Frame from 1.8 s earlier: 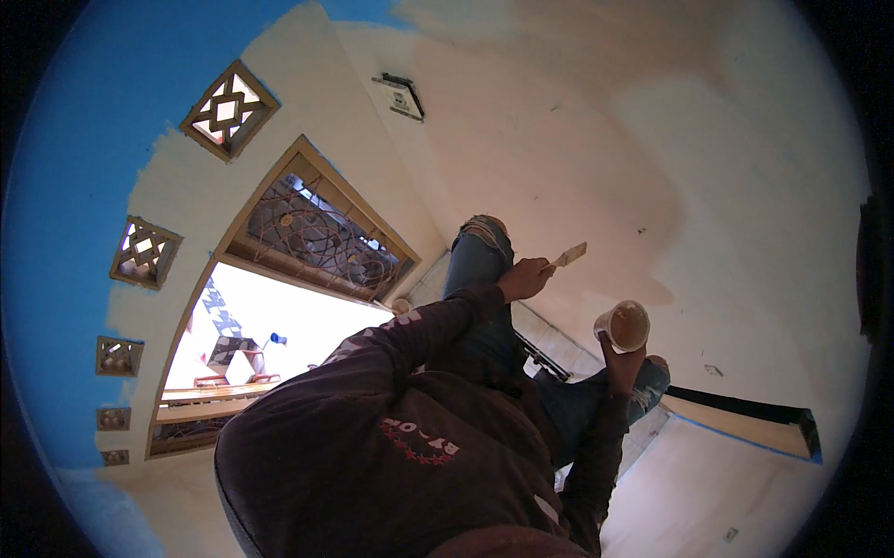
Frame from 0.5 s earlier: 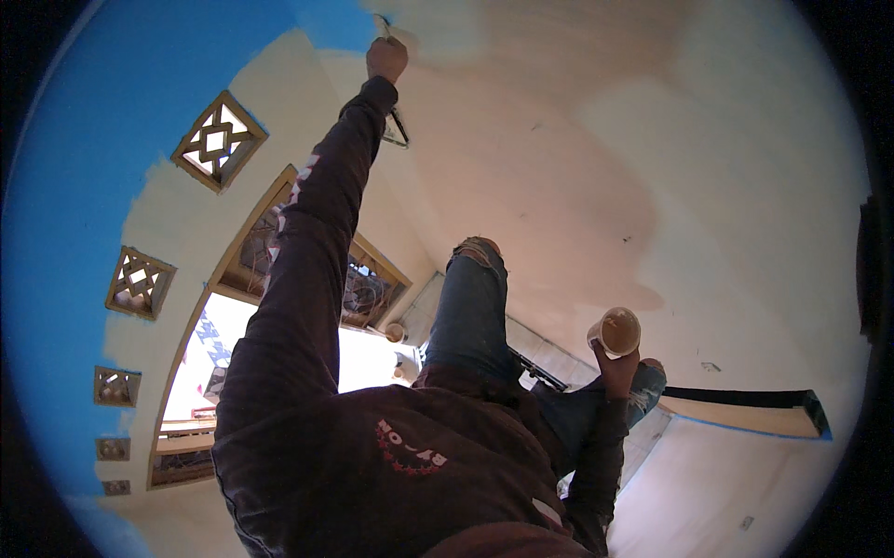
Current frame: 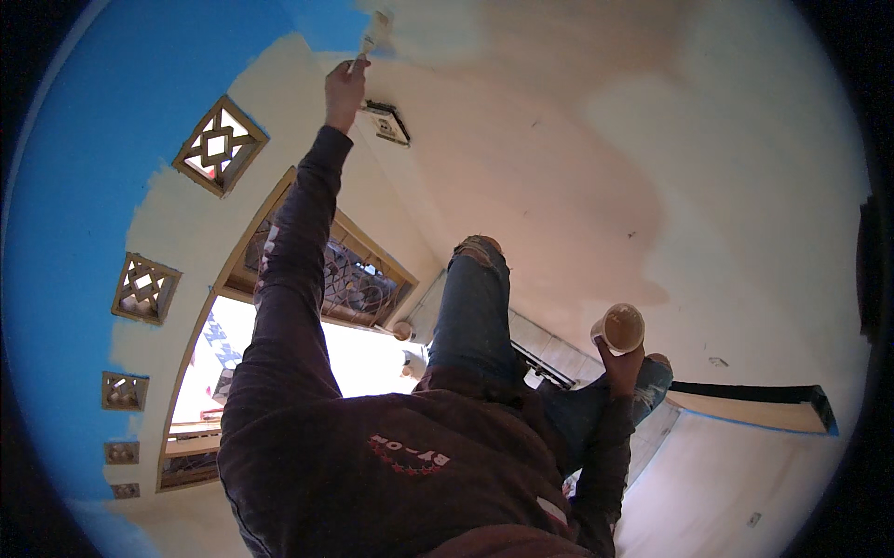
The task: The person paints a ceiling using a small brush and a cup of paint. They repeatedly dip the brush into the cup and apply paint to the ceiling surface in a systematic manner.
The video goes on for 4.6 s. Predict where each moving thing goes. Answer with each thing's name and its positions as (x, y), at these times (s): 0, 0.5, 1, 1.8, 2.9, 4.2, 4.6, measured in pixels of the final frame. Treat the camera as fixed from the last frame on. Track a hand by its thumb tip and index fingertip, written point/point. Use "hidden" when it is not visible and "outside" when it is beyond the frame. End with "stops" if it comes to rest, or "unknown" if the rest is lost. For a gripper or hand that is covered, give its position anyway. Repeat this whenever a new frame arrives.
small paintbrush: (369, 42) (385, 28) (355, 33) (383, 32) (366, 32) (365, 21) (366, 31)
plastic cup of paint: (620, 329) (616, 330) (612, 331) (612, 328) (607, 319) (611, 309) (608, 310)
left hand: (363, 58)/(368, 65) (366, 37)/(367, 50) (345, 39)/(341, 46) (388, 40)/(380, 51) (370, 42)/(364, 47) (373, 32)/(360, 42) (368, 40)/(362, 48)

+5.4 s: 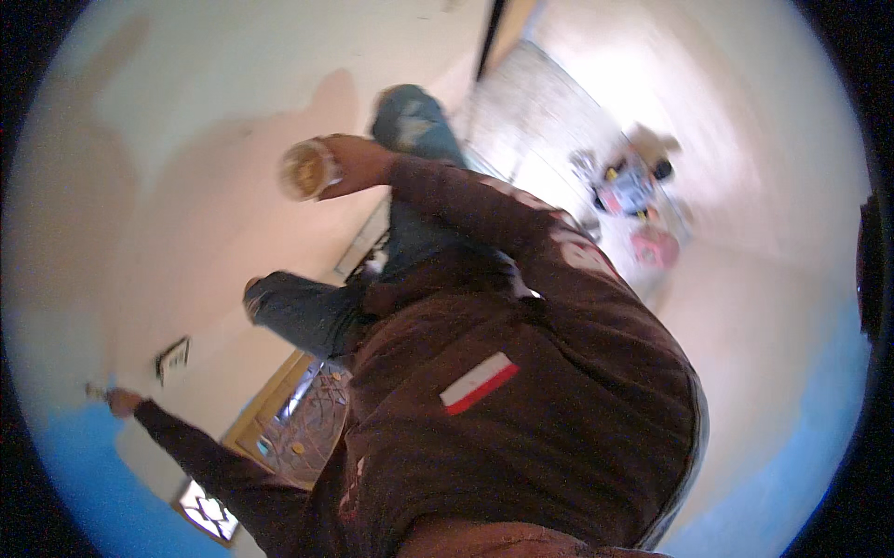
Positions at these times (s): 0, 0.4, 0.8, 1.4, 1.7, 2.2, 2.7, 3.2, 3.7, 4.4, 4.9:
small paintbrush: (99, 393) (98, 381) (97, 399) (99, 388) (94, 414) (101, 391) (86, 374) (89, 379) (98, 405) (94, 382) (91, 379)
plastic cup of paint: (309, 170) (327, 171) (333, 165) (337, 163) (324, 171) (338, 163) stops
left hand: (105, 386)/(104, 391) (109, 391)/(108, 388) (106, 401)/(108, 395) (109, 394)/(117, 392) (100, 401)/(108, 404) (109, 399)/(116, 397) (93, 374)/(103, 375) (102, 399)/(109, 393) (106, 418)/(113, 420) (103, 378)/(111, 380) (101, 399)/(103, 395)
right hand: (321, 202)/(302, 155) (328, 203)/(310, 156) (336, 196)/(322, 150) (343, 192)/(327, 149) (334, 194)/(320, 155) (343, 190)/(330, 153) stops

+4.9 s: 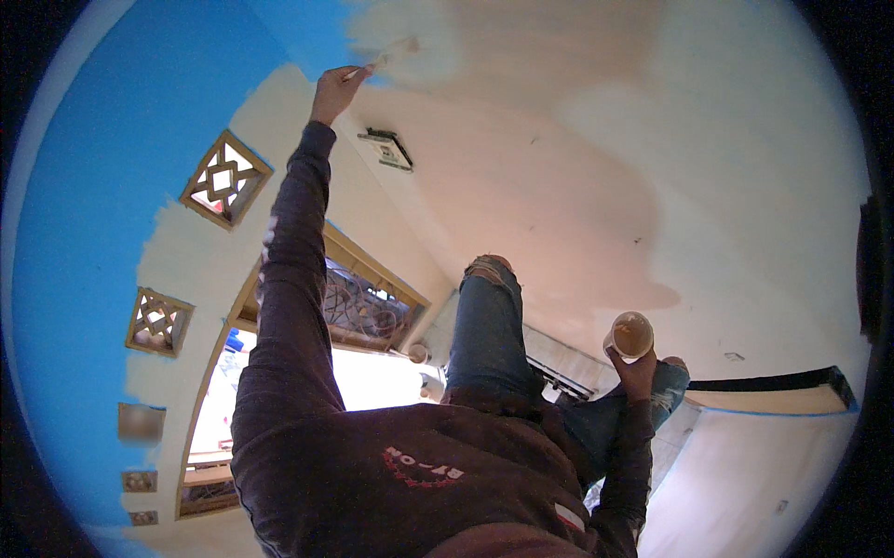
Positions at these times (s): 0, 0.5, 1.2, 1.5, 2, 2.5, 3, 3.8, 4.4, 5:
small paintbrush: (387, 57) (350, 61) (394, 54) (447, 89) (375, 76) (389, 79) (493, 101) (330, 85) (422, 109) (456, 117)
left hand: (368, 70)/(367, 71) (339, 68)/(331, 73) (400, 68)/(392, 78) (424, 99)/(416, 102) (364, 89)/(359, 92) (391, 93)/(388, 102) (491, 126)/(483, 130) (333, 93)/(331, 103) (409, 126)/(405, 131) (456, 134)/(453, 140)

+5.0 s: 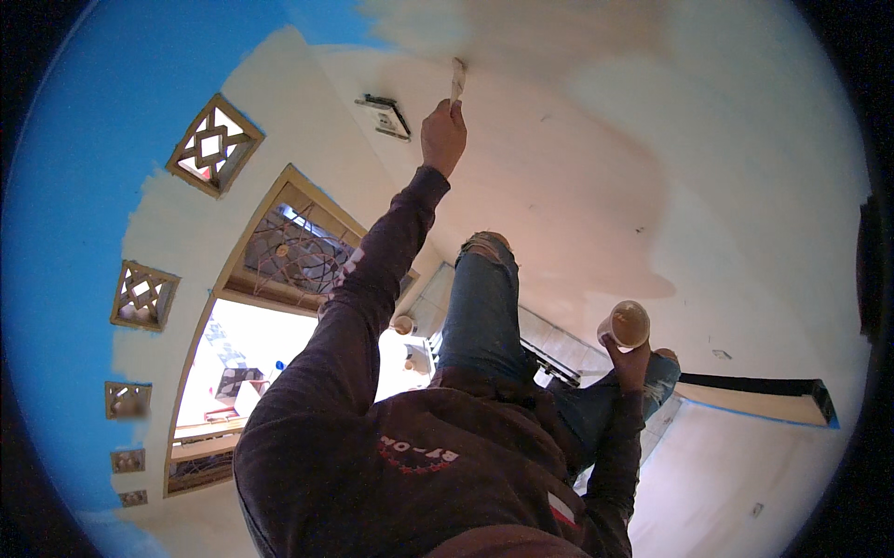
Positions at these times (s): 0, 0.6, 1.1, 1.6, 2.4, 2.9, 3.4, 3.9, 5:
small paintbrush: (457, 85) (436, 79) (438, 81) (424, 79) (429, 84) (395, 80) (397, 80) (476, 109) (380, 61)
left hand: (456, 103)/(452, 109) (437, 97)/(435, 107) (436, 99)/(435, 104) (416, 98)/(418, 100) (420, 97)/(418, 105) (401, 94)/(399, 103) (405, 95)/(403, 102) (457, 121)/(451, 118) (387, 72)/(383, 80)

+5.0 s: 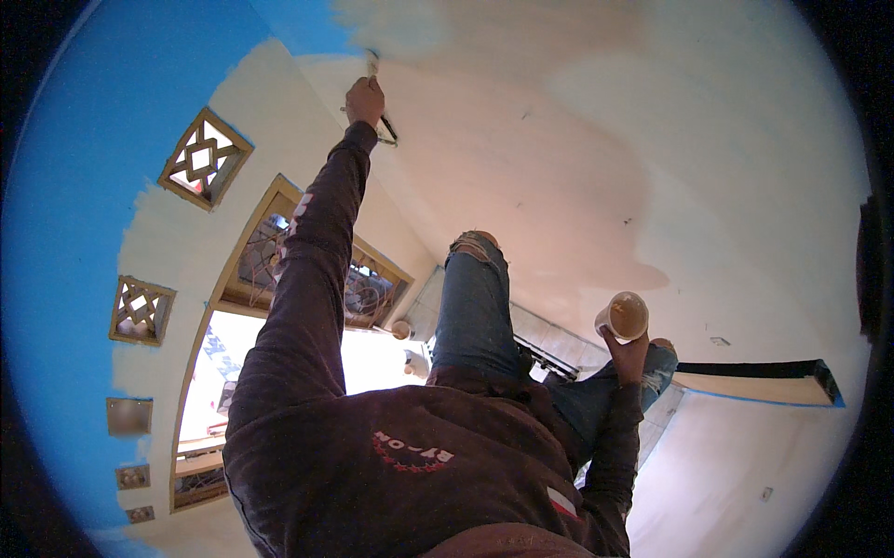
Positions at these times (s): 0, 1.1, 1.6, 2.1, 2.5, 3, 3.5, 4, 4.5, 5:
small paintbrush: (372, 67) (392, 96) (353, 75) (401, 70) (431, 75) (457, 100) (406, 68) (371, 63) (364, 62) (422, 80)
left hand: (379, 78)/(375, 85) (382, 118)/(382, 145) (358, 77)/(370, 87) (417, 95)/(415, 99) (435, 90)/(444, 94) (438, 109)/(438, 129) (389, 74)/(380, 81) (360, 71)/(350, 80) (367, 81)/(361, 83) (413, 97)/(401, 103)

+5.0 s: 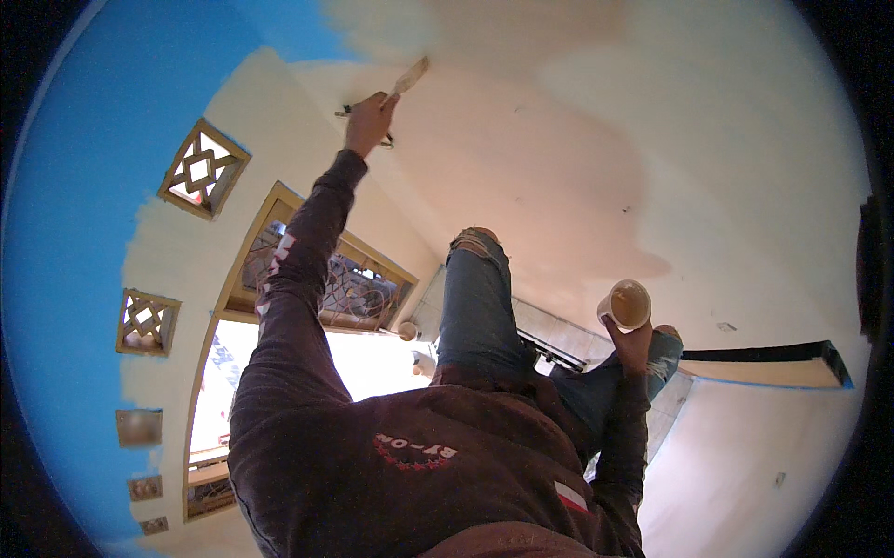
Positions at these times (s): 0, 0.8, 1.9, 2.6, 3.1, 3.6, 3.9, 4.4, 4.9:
small paintbrush: (407, 81) (345, 67) (351, 75) (395, 73) (529, 202) (568, 225) (486, 148) (308, 47) (374, 40)
left hand: (399, 98)/(388, 104) (348, 77)/(344, 87) (341, 86)/(331, 95) (390, 85)/(383, 93) (503, 215)/(499, 216) (534, 229)/(530, 239) (470, 175)/(461, 185) (326, 61)/(322, 68) (366, 53)/(372, 58)

